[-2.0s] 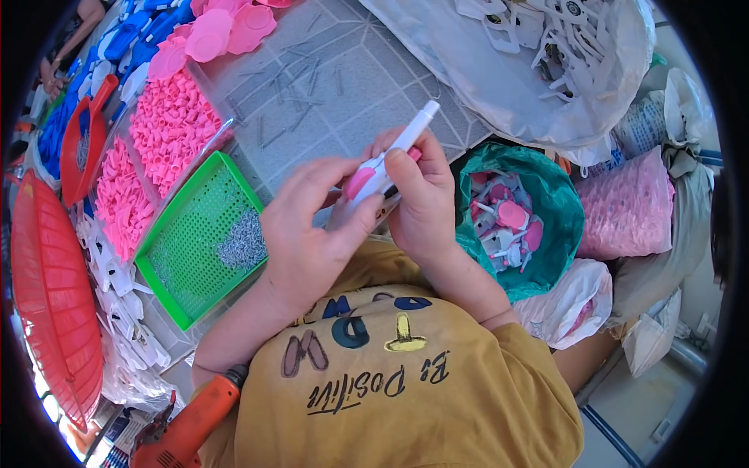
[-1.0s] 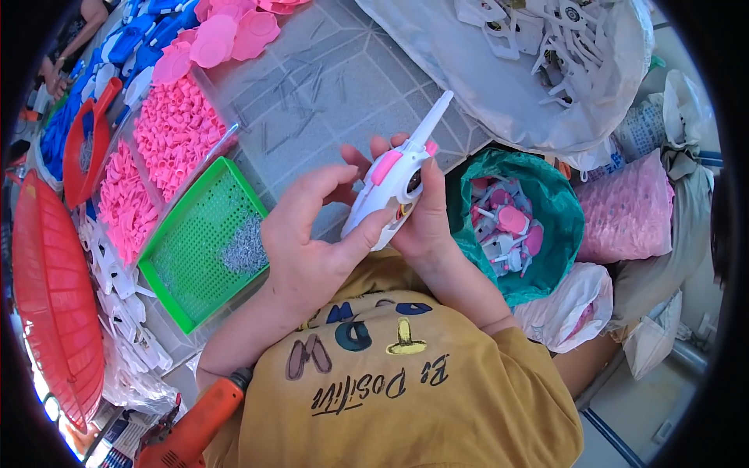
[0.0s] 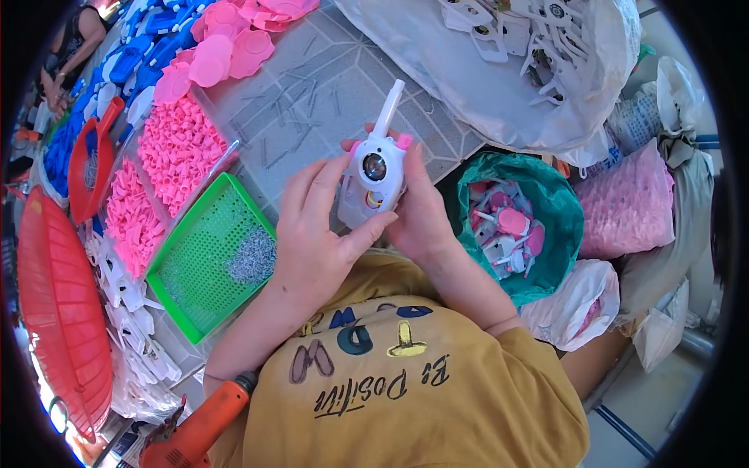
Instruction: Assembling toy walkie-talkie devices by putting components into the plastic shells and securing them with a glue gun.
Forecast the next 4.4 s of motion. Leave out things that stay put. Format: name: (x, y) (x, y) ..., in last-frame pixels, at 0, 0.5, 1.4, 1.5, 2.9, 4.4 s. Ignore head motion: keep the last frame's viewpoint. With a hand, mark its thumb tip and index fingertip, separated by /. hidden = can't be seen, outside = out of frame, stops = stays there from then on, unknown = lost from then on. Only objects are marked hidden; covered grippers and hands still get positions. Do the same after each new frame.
white toy walkie-talkie: (373, 180) (362, 182) (371, 185) (371, 185) (354, 207) (363, 216)
left hand: (378, 217)/(345, 163) (374, 214)/(341, 164) (316, 193)/(326, 154) (316, 193)/(326, 155) (338, 189)/(325, 164) (338, 182)/(329, 163)
right hand: (426, 138)/(368, 128) (402, 149)/(352, 138) (413, 135)/(363, 134) (411, 135)/(362, 135) (388, 146)/(340, 149) (388, 160)/(346, 151)

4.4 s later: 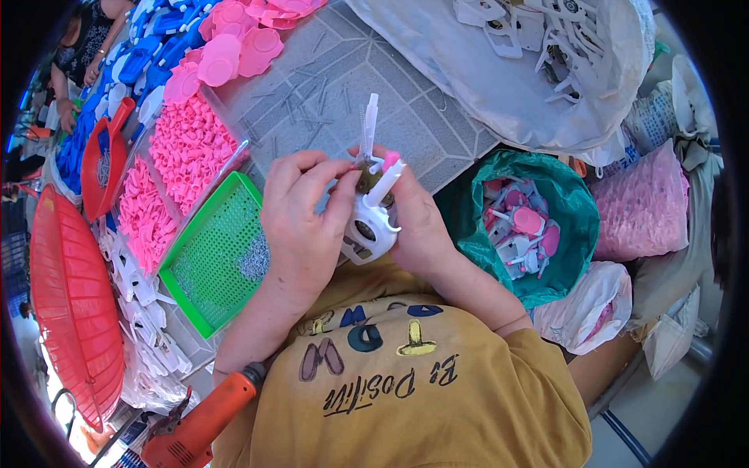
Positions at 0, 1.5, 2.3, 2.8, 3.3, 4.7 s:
white toy walkie-talkie: (371, 216) (359, 186) (358, 191) (368, 178) (377, 183) (407, 191)
left hand: (346, 182)/(336, 164) (342, 193)/(334, 160) (348, 199)/(341, 167) (372, 216)/(349, 165) (374, 218)/(368, 176) (383, 230)/(386, 195)
right hand: (397, 160)/(355, 151) (388, 125)/(356, 136) (384, 127)/(350, 150) (404, 144)/(354, 135) (426, 140)/(364, 128) (416, 194)/(395, 163)

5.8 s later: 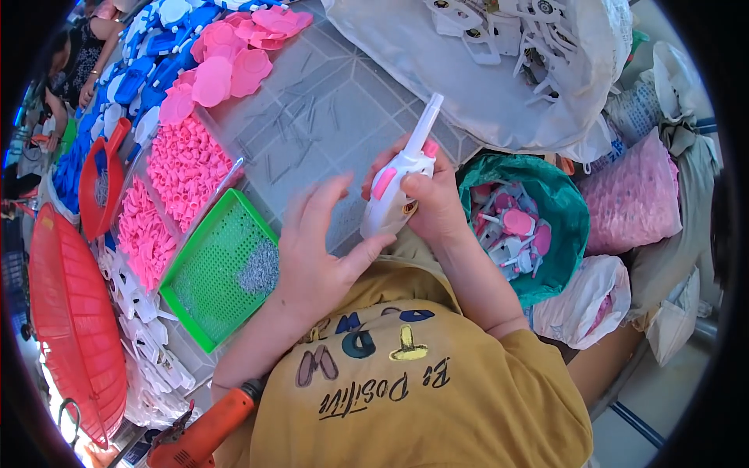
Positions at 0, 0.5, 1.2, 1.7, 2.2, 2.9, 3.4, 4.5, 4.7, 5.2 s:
white toy walkie-talkie: (396, 192) (391, 198) (332, 228) (340, 201) (366, 173) (377, 172) (377, 161) (378, 154) (361, 169) (330, 171)
pink plastic faceplate: (212, 81) (212, 81) (212, 81) (212, 81) (264, 94) (295, 135) (362, 168) (353, 151) (394, 156) (352, 172)
left hand: (377, 230)/(355, 189) (383, 237)/(361, 181) (281, 195)/(281, 173) (232, 111)/(215, 89) (241, 111)/(249, 66) (310, 154)/(274, 115) (352, 204)/(355, 145) (347, 202)/(337, 151) (332, 189)/(324, 144) (352, 194)/(324, 146)
right hand: (410, 174)/(394, 143) (389, 185)/(381, 148) (309, 244)/(304, 212) (325, 170)/(318, 163) (361, 132)/(356, 119) (404, 122)/(382, 112) (417, 123)/(376, 111) (392, 170)/(376, 118) (353, 189)/(359, 127) (329, 189)/(340, 145)

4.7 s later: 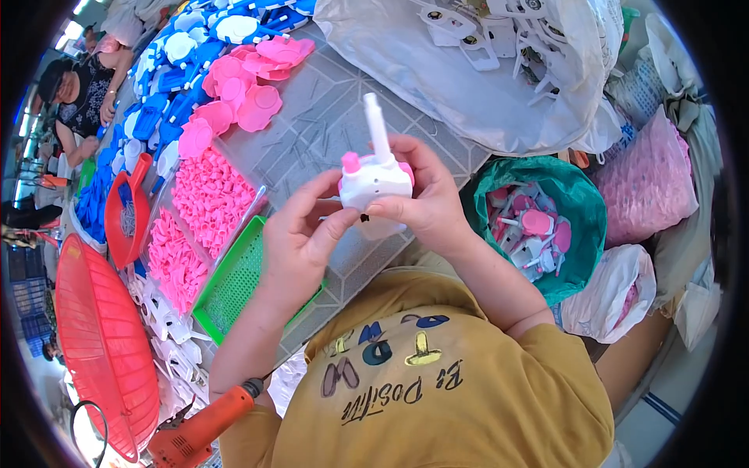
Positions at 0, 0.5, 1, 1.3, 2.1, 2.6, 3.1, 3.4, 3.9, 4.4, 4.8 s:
white toy walkie-talkie: (376, 192) (348, 196) (346, 196) (343, 230) (318, 222) (316, 232) (319, 227) (329, 237) (335, 248) (334, 250) (330, 253)
pink plastic faceplate: (405, 177) (367, 196) (370, 195) hidden hidden hidden hidden hidden hidden hidden hidden
orange electric screwdriver: (204, 427) (204, 427) (204, 427) (204, 427) (204, 427) (204, 427) (204, 427) (161, 370) (181, 328) (179, 343) (172, 310)
left hand: (350, 213)/(339, 171) (369, 217)/(339, 173) (364, 216)/(327, 182) (233, 198)/(216, 179) (199, 162)/(187, 142) (187, 191)/(177, 174) (187, 422)/(156, 366) (185, 399)/(149, 300) (223, 297)/(191, 275) (223, 306)/(188, 282) (234, 266)/(199, 220)
right hand: (369, 212)/(370, 152) (348, 213)/(353, 172) (344, 216)/(352, 178) (334, 213)/(331, 204) (308, 207)/(309, 197) (306, 226)/(311, 207) (302, 213)/(306, 204) (314, 221)/(317, 212) (319, 234)/(325, 224) (318, 235)/(321, 227) (314, 240)/(315, 231)

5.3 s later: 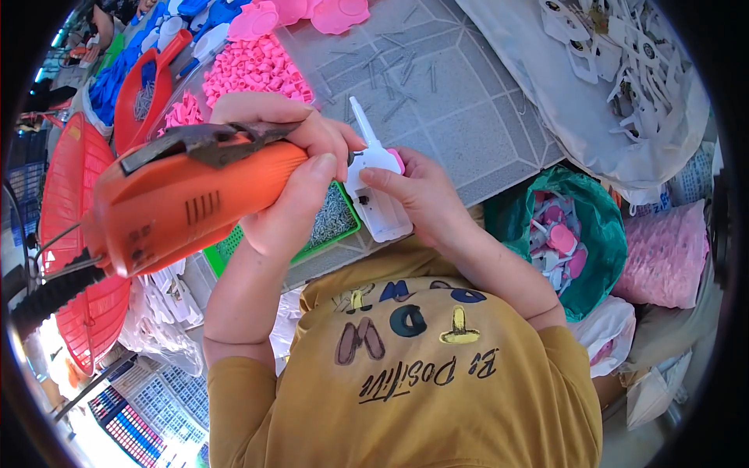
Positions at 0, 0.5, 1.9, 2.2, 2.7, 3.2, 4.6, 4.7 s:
white toy walkie-talkie: (378, 192) (381, 198) (376, 173) (377, 173) (381, 175) (376, 172) (377, 163) (377, 163)
orange electric screwdriver: (193, 201) (236, 128) (213, 246) (227, 212) (164, 226) (185, 210) (251, 263) (248, 263)
left hand: (327, 163)/(286, 100) (357, 143)/(336, 90) (335, 212)/(299, 159) (352, 203)/(323, 161) (265, 189)/(225, 146) (266, 171)/(236, 142) (379, 218)/(356, 170) (378, 217)/(354, 169)
right hand: (365, 171)/(364, 162) (367, 170)/(366, 160) (381, 149)/(371, 141) (380, 150)/(371, 141) (390, 153)/(379, 138) (387, 147)/(374, 138) stops

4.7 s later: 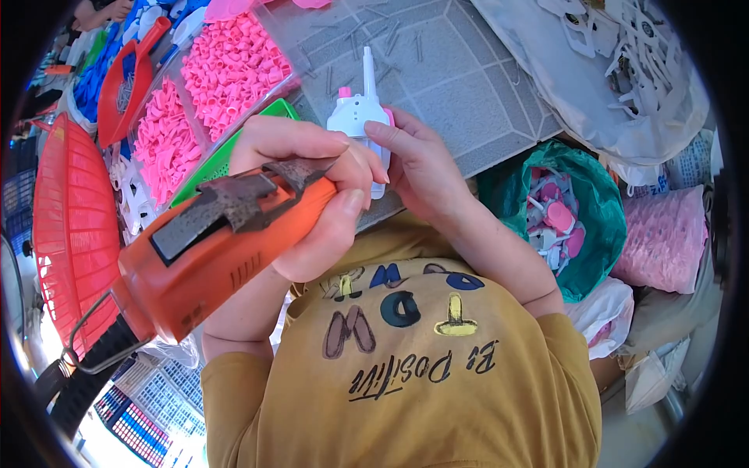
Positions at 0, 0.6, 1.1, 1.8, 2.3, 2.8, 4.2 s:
white toy walkie-talkie: (360, 136) (359, 144) (359, 144) (358, 135) (360, 139) (404, 122) (412, 142)
orange electric screwdriver: (218, 246) (180, 272) (181, 270) (218, 237) (196, 227) (110, 360) (110, 360)
left hand: (357, 189)/(325, 135) (324, 206)/(270, 142) (324, 202)/(268, 137) (350, 186)/(320, 140) (334, 172)/(300, 112) (293, 296)/(330, 134) (327, 50)/(337, 36)
right hand: (373, 121)/(354, 111) (362, 137)/(354, 110) (362, 136)/(356, 110) (369, 125)/(356, 110) (370, 130)/(358, 107) (454, 114)/(406, 62) (403, 106)/(385, 87)

